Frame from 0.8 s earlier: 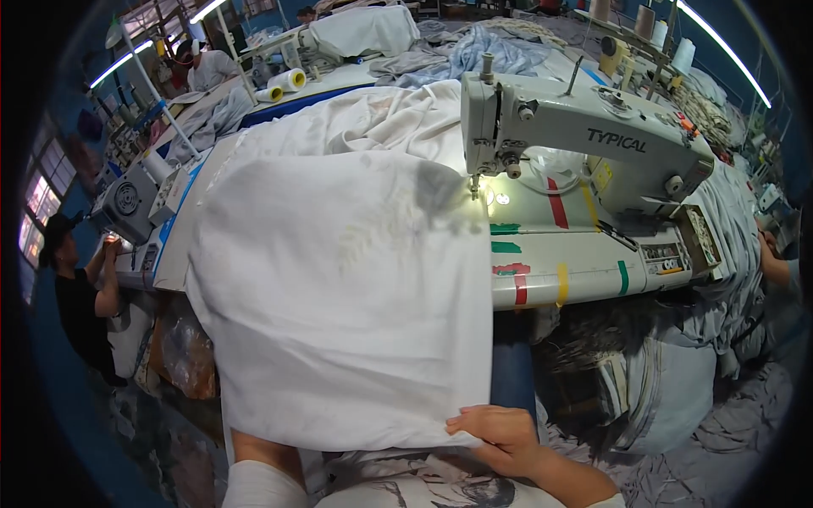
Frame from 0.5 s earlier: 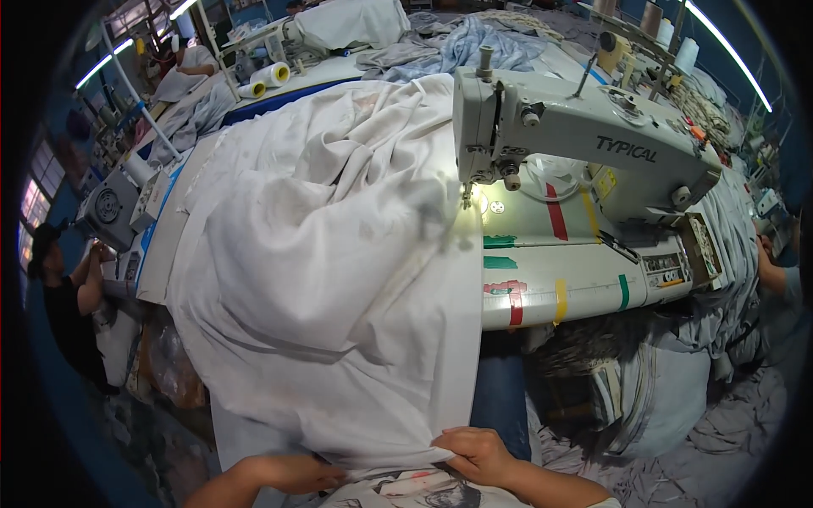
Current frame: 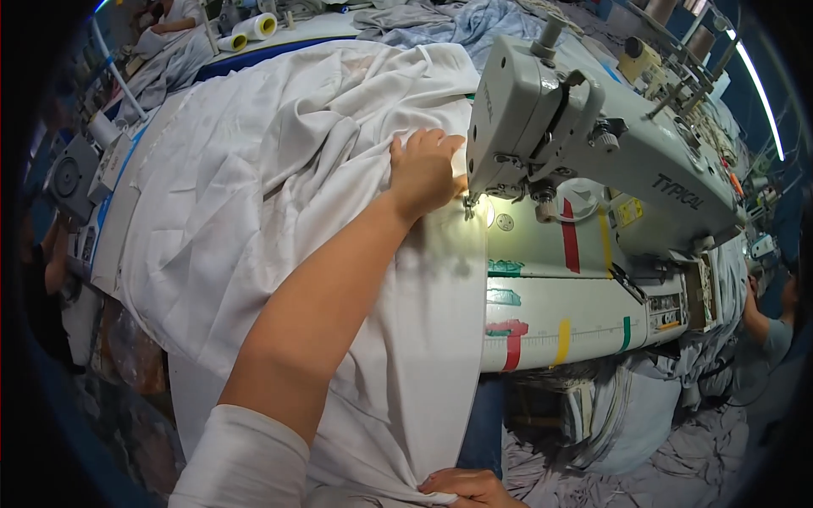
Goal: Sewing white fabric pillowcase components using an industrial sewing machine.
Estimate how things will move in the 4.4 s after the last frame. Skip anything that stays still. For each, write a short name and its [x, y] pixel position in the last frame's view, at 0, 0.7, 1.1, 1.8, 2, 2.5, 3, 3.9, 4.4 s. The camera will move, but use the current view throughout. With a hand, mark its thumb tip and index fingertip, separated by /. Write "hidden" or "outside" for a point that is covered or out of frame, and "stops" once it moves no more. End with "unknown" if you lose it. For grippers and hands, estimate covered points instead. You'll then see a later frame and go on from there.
large white fabric piece: [337, 241] [384, 175] [399, 156] [374, 169] [316, 207] [266, 250] [228, 312] [311, 299] [326, 237]
left hand: [452, 166]/[453, 138] [465, 104]/[462, 101] [448, 75]/[441, 71] [439, 94]/[433, 78] [327, 279]/[318, 253] [275, 397]/[284, 406] [252, 492]/[260, 498] [278, 485]/[281, 479] [451, 181]/[457, 156]
right hand: [439, 500]/[429, 496] [457, 416]/[447, 414] [456, 322]/[448, 311] [473, 297]/[458, 277] [457, 316]/[440, 300] [437, 316]/[423, 308] [350, 414]/[320, 406] [432, 492]/[418, 484] [449, 499]/[438, 494]

